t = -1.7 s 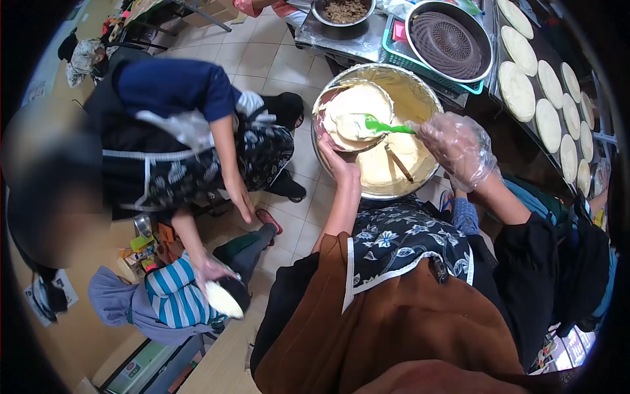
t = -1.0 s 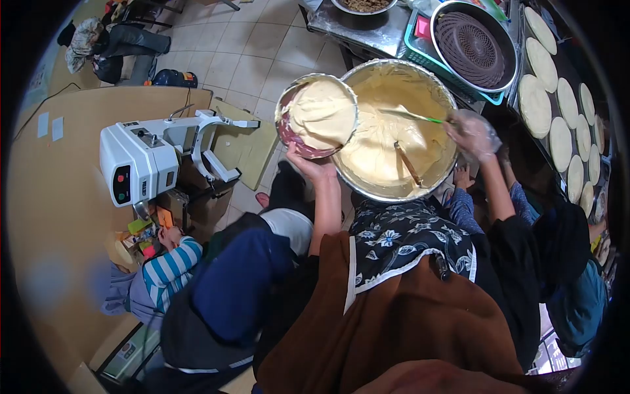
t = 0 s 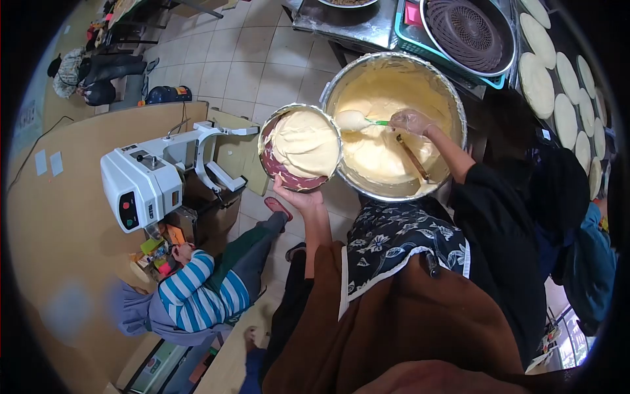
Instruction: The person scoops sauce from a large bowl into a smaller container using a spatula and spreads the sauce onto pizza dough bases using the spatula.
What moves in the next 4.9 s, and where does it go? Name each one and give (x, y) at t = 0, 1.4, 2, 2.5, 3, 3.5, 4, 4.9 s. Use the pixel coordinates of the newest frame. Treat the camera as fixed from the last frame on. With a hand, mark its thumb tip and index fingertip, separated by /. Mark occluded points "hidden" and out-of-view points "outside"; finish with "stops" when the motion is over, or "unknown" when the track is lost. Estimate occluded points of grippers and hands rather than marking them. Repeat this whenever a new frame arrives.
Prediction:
small dark sauce bowl: (299, 148) (327, 124) (346, 140) (351, 143) (354, 128) (347, 117) (349, 124) (373, 155)
green spatula: (369, 122) (444, 126) (382, 83) (400, 102) (408, 129) (425, 135) (434, 133) (448, 121)
left hand: (275, 178)/(279, 158) (288, 140)/(302, 121) (308, 132)/(327, 114) (317, 132)/(337, 115) (320, 131)/(334, 111) (322, 135)/(328, 112) (322, 144)/(335, 116) (335, 158)/(354, 129)
right hand: (391, 125)/(394, 128) (471, 165)/(468, 158) (416, 104)/(411, 110) (432, 126)/(426, 132) (436, 151)/(433, 148) (446, 171)/(434, 180) (448, 178)/(433, 180) (461, 163)/(446, 171)

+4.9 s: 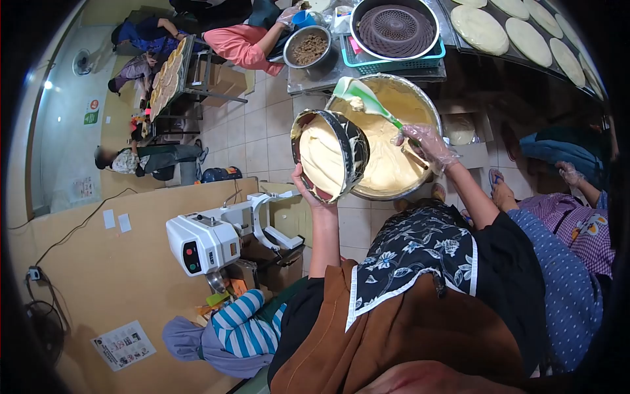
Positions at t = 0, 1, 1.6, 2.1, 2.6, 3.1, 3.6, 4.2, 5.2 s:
small dark sauce bowl: (330, 156) (325, 156) (330, 163) (338, 163) (329, 151) (296, 138) (301, 136) (379, 199) (449, 359)
green spatula: (373, 103) (392, 111) (351, 115) (364, 116) (372, 134) (370, 125) (387, 135) (418, 234) outside
left hand: (298, 165)/(310, 144) (296, 173)/(308, 154) (296, 167)/(310, 147) (307, 166)/(320, 145) (305, 173)/(315, 151) (273, 160)/(283, 139) (271, 153)/(285, 135) (346, 191)/(366, 180) (467, 346)/(465, 343)
right hand: (402, 128)/(403, 143) (441, 98)/(429, 85) (387, 127)/(382, 134) (401, 131)/(395, 136) (400, 148)/(395, 145) (392, 153)/(388, 152) (399, 173)/(395, 169) (432, 278)/(433, 265) outside

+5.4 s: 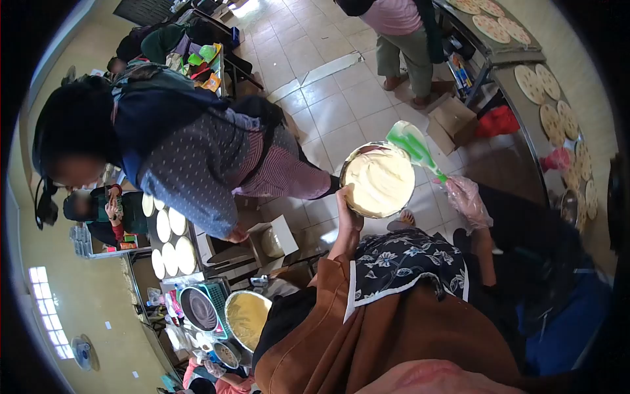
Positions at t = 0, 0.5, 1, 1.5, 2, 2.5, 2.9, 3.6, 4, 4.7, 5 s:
small dark sauce bowl: (377, 179) (323, 103) (273, 62) (239, 34) (228, 10) outside outside outside outside outside outside
green spatula: (418, 154) (342, 72) (268, 38) (230, 12) outside outside outside outside outside outside outside
left hand: (342, 188)/(355, 179) (298, 112)/(309, 105) (255, 68)/(265, 67) (227, 36)/(234, 39) (217, 11)/(223, 14) outside outside outside outside outside outside
right hand: (448, 183)/(439, 182) (371, 76)/(370, 82) (290, 30)/(290, 32) (246, 4)/(249, 8) outside outside outside outside outside outside outside

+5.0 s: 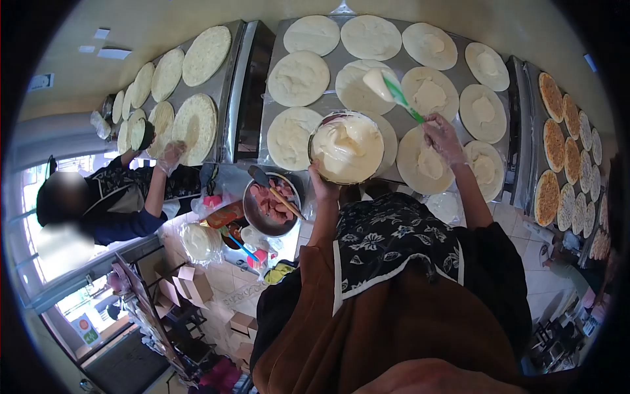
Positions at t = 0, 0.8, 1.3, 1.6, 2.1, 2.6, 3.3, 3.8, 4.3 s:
small dark sauce bowl: (346, 147) (326, 129) (343, 110) (364, 95) (392, 68) (382, 75) (348, 85) (344, 88) (344, 101)
green spatula: (399, 97) (384, 104) (357, 115) (384, 104) (441, 64) (447, 72) (362, 97) (367, 66) (380, 53)
left hand: (313, 160)/(325, 148) (297, 134)/(306, 129) (318, 110)/(312, 101) (335, 93)/(339, 91) (362, 63)/(371, 66) (351, 73)/(359, 74) (329, 88)/(321, 74) (313, 89)/(320, 87) (311, 102)/(321, 101)
right hand: (423, 124)/(422, 121) (408, 139)/(407, 129) (376, 133)/(376, 130) (402, 120)/(400, 122) (452, 79)/(448, 80) (461, 98)/(460, 95) (380, 109)/(379, 111) (386, 82)/(384, 84) (396, 70)/(399, 67)

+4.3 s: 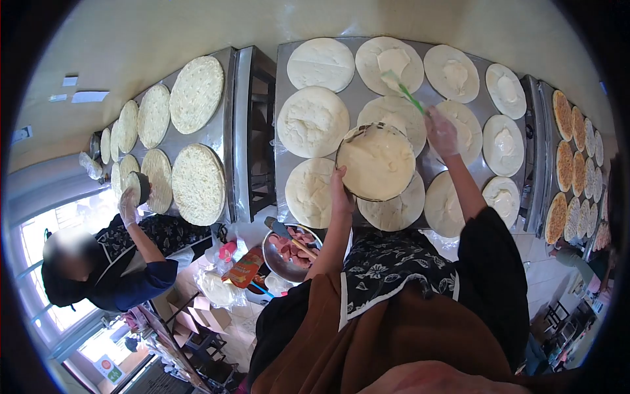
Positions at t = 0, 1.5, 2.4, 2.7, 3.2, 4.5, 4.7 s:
small dark sauce bowl: (376, 163) (349, 209) (368, 233) (364, 233) (337, 254) (336, 250) (323, 239)
green spatula: (408, 95) (414, 176) (399, 244) (399, 243) (414, 208) (352, 249) (337, 245)
left hand: (341, 167)/(348, 160) (318, 223)/(324, 208) (342, 253)/(336, 232) (337, 256)/(341, 236) (315, 279)/(313, 261) (319, 267)/(304, 252) (302, 260)/(297, 244)
right hand: (428, 116)/(430, 112) (436, 199)/(438, 194) (424, 253)/(422, 252) (429, 254)/(426, 252) (440, 223)/(442, 222) (375, 252)/(374, 251) (362, 247)/(360, 245)

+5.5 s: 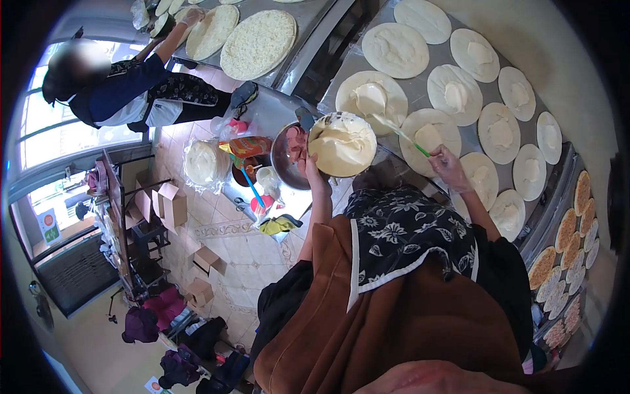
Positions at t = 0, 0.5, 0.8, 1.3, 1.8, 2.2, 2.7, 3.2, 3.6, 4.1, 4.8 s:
small dark sauce bowl: (342, 145) (381, 140) (385, 137) (371, 93) (359, 92) (376, 83) (416, 98) (417, 101) (398, 71) (383, 76) (349, 148)
green spatula: (406, 137) (407, 154) (406, 157) (411, 79) (409, 75) (419, 84) (419, 118) (437, 119) (445, 40) (436, 40) (405, 113)
left hand: (314, 156)/(317, 149) (358, 149)/(343, 131) (358, 143)/(353, 129) (337, 94)/(345, 90) (326, 91)/(336, 88) (349, 79)/(345, 74) (400, 99)/(387, 77) (385, 96)/(388, 93) (366, 66)/(373, 67) (352, 69)/(361, 72) (318, 166)/(326, 153)
right hand: (431, 158)/(433, 155) (426, 168)/(425, 168) (426, 170)/(425, 173) (429, 103)/(428, 104) (426, 96)/(429, 94) (448, 113)/(445, 113) (436, 137)/(435, 139) (459, 143)/(457, 143) (462, 63)/(461, 67) (453, 62)/(456, 62) (432, 141)/(429, 140)

